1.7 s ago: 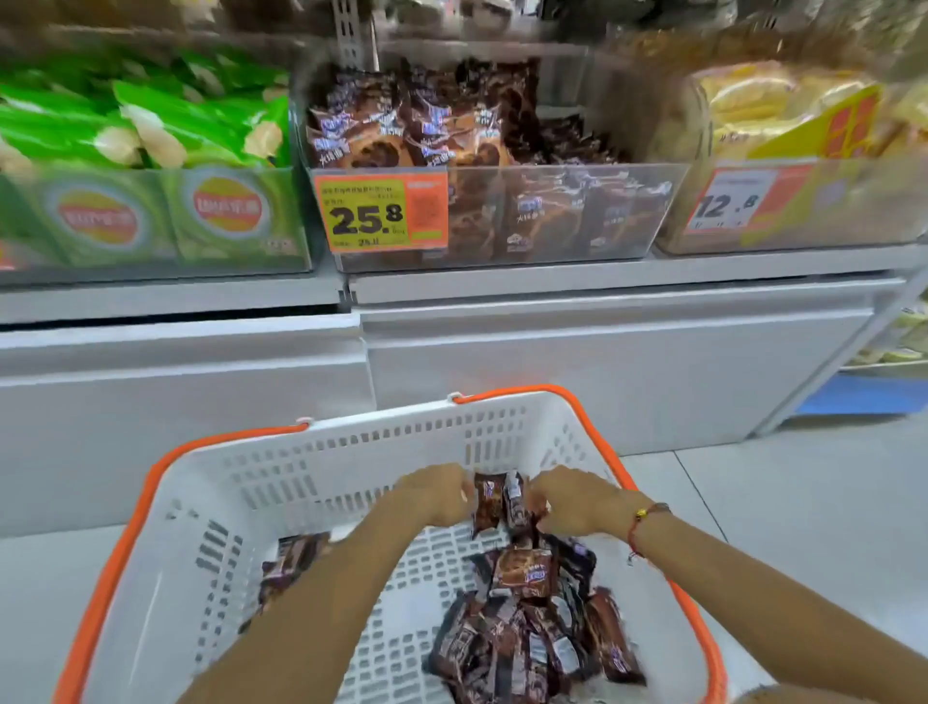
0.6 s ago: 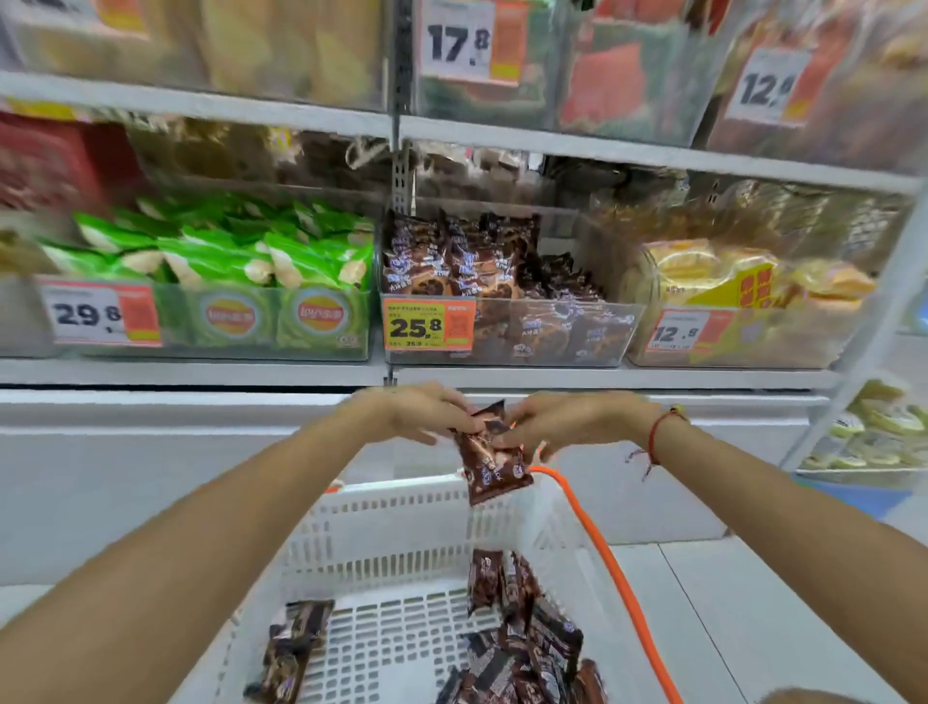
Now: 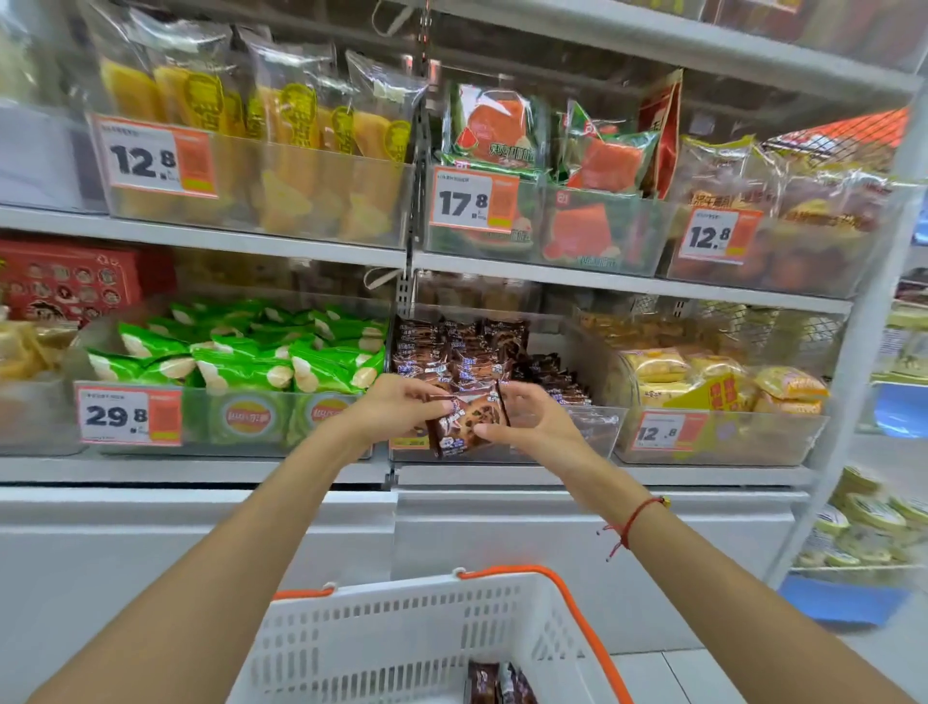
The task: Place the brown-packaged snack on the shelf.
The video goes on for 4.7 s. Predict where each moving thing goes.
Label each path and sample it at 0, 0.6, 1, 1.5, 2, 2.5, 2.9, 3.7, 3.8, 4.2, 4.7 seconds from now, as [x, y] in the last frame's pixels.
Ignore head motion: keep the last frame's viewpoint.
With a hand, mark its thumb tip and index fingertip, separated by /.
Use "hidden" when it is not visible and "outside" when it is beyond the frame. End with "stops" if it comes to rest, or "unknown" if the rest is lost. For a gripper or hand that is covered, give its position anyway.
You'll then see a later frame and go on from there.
brown cookie packet: [467, 420] [503, 370] [533, 351] [511, 348] [511, 344] [507, 346] [514, 347] hidden hidden hidden hidden
brown cookie packet: hidden hidden hidden hidden hidden hidden hidden hidden outside outside [497, 592]
left hand: [457, 404]/[455, 400] [434, 340]/[432, 336] [395, 351]/[386, 330] [405, 351]/[386, 333] [407, 353]/[387, 335] [405, 348]/[388, 330] [435, 333]/[426, 322] outside outside outside [490, 574]/[487, 594]
right hand: [473, 423]/[491, 386] [510, 380]/[507, 366] [529, 354]/[539, 338] [516, 359]/[498, 328] [513, 353]/[505, 332] [514, 359]/[500, 341] [534, 367]/[526, 348] outside outside outside [509, 576]/[497, 580]

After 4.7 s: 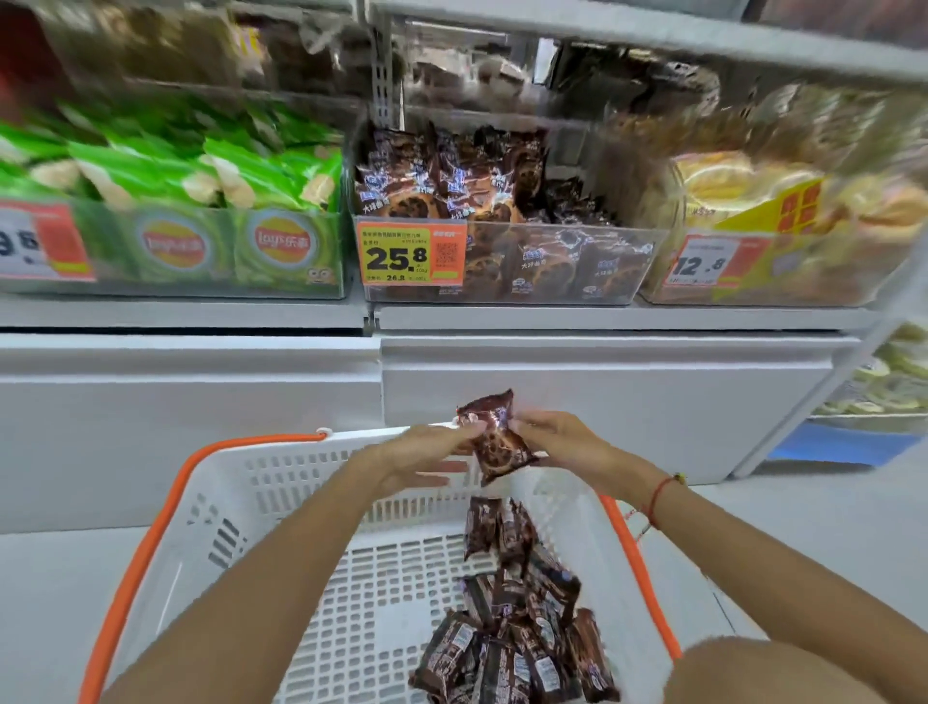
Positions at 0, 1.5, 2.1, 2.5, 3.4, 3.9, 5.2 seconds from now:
brown cookie packet: [494, 437] [569, 164] [536, 168] [528, 163] [531, 171] [527, 170] [538, 165]
left hand: [487, 420]/[484, 439] [387, 126]/[372, 93] [377, 167]/[343, 134] [379, 170]/[344, 136] [380, 171]/[343, 135] [380, 175]/[341, 142] [385, 167]/[350, 122]
right hand: [509, 422]/[496, 426] [564, 150]/[571, 131] [523, 179]/[513, 160] [524, 174]/[512, 153] [524, 179]/[540, 172] [531, 176]/[524, 157] [542, 184]/[525, 152]

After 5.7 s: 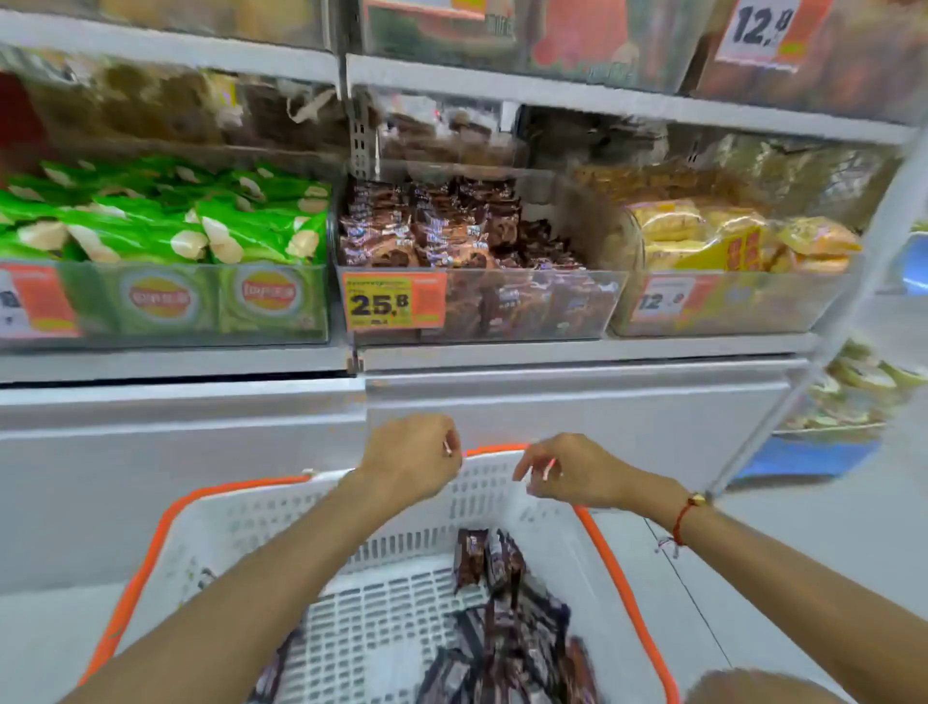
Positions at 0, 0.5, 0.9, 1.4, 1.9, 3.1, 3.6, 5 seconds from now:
brown cookie packet: hidden [453, 683] [468, 653] [464, 477] [484, 328] [505, 225] [502, 231] hidden
left hand: [456, 445]/[457, 445] outside/[431, 688] [454, 664]/[443, 673] [458, 458]/[466, 484] [463, 322]/[464, 320] [414, 267]/[337, 200] [414, 266]/[338, 198] [496, 686]/[495, 686]
right hand: [531, 485]/[516, 481] [531, 703]/[506, 646] [486, 675]/[488, 640] [481, 469]/[477, 470] [495, 338]/[500, 300] [508, 227]/[495, 210] [501, 238]/[487, 217] [534, 671]/[525, 642]

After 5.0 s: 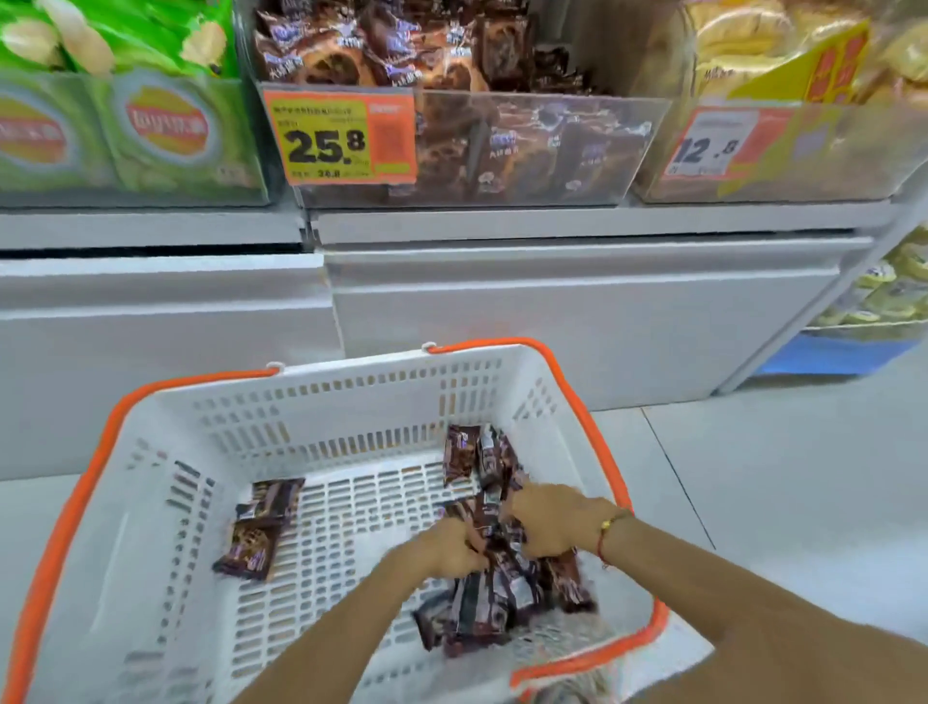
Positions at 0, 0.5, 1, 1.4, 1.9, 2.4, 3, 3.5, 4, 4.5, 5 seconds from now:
brown cookie packet: hidden [494, 526] [513, 364] [501, 191] [532, 34] [513, 58] [509, 70] [519, 50] [509, 50] hidden hidden
left hand: [481, 565]/[480, 564] [486, 536]/[499, 521] [489, 368]/[490, 373] [468, 196]/[464, 195] [434, 31]/outside [330, 50]/outside [330, 49]/outside [337, 11]/outside [427, 401]/[421, 402] [486, 542]/[481, 555] [480, 491]/[475, 501]
right hand: [519, 554]/[512, 527] [516, 559]/[512, 536] [542, 358]/[519, 355] [548, 173]/[552, 135] [528, 15]/outside [498, 62]/[514, 26] [491, 64]/[491, 28] [529, 42]/outside [515, 435]/[495, 435] [497, 585]/[521, 547] [506, 515]/[488, 502]

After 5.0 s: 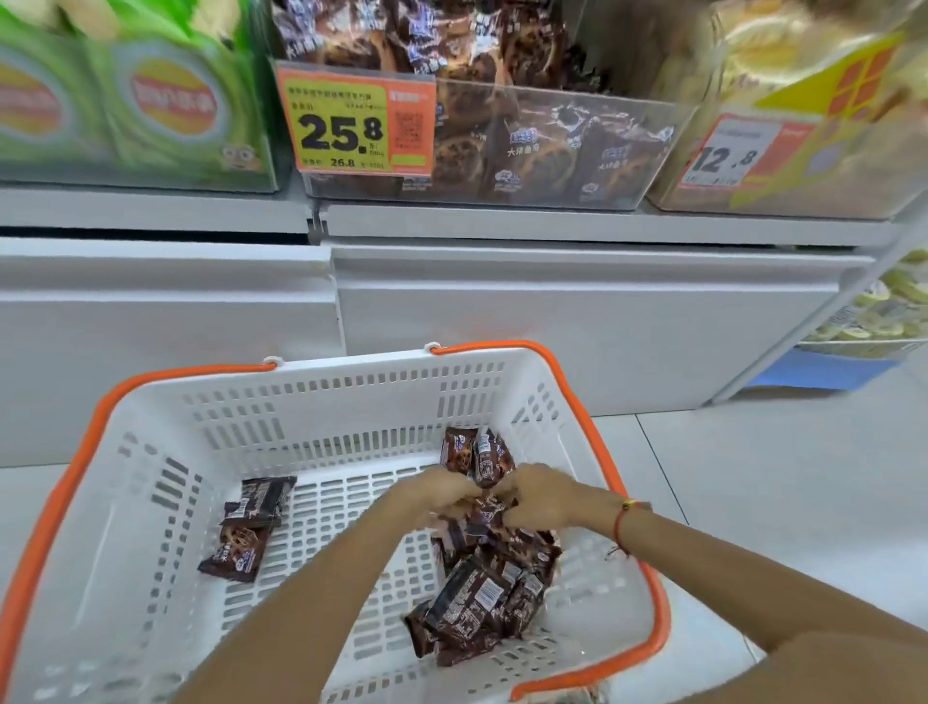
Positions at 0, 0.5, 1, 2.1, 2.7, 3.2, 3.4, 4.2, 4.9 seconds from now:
brown cookie packet: [476, 520] [469, 245] [481, 88] [540, 37] [540, 39] [546, 23] stops
brown cookie packet: hidden hidden hidden hidden hidden hidden hidden [466, 581] [478, 326]
left hand: [478, 491]/[473, 502] [454, 151]/[444, 185] [455, 36]/[437, 21] [378, 78]/outside [379, 75]/outside [442, 162]/[442, 144] [461, 334]/[456, 340] [471, 622]/[444, 572] [474, 300]/[467, 313]
right hand: [505, 517]/[486, 502] [466, 234]/[460, 209] [467, 80]/[472, 33] [531, 30]/[523, 1] [557, 38]/outside [551, 260]/[533, 254] [533, 405]/[506, 410] [471, 566]/[463, 554] [505, 300]/[507, 313]

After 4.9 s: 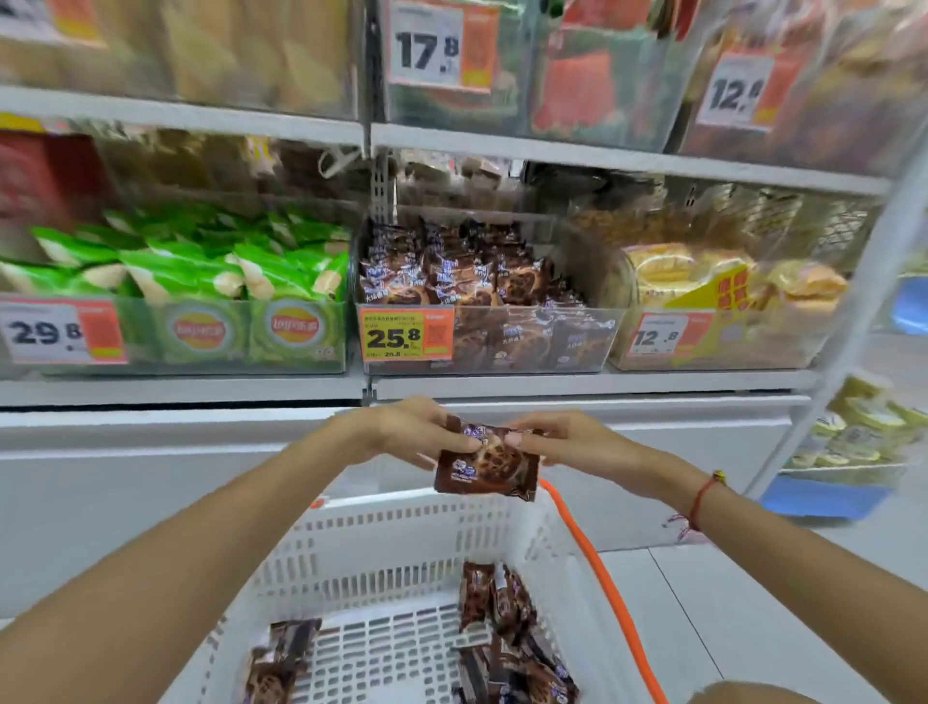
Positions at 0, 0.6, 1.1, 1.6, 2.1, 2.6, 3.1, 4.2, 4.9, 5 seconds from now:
brown cookie packet: [487, 462] [559, 246] [527, 272] [522, 279] [524, 277] [522, 276] [522, 276] [522, 276] hidden hidden
brown cookie packet: hidden hidden hidden hidden hidden hidden [495, 686] [461, 317] [427, 275] [440, 267]
left hand: [483, 443]/[478, 453] [410, 286]/[358, 229] [408, 290]/[367, 249] [410, 293]/[368, 253] [421, 282]/[382, 223] [454, 491]/[461, 486] outside/[489, 682] [440, 313]/[438, 311] [414, 260]/[416, 258] [421, 255]/[423, 250]
right hand: [504, 442]/[508, 451] [558, 254]/[561, 227] [522, 281]/[519, 252] [513, 277]/[513, 256] [542, 279]/[519, 252] [523, 523]/[509, 516] [546, 656]/[526, 647] [472, 273]/[468, 315] [481, 271]/[456, 241] [479, 251]/[480, 229]

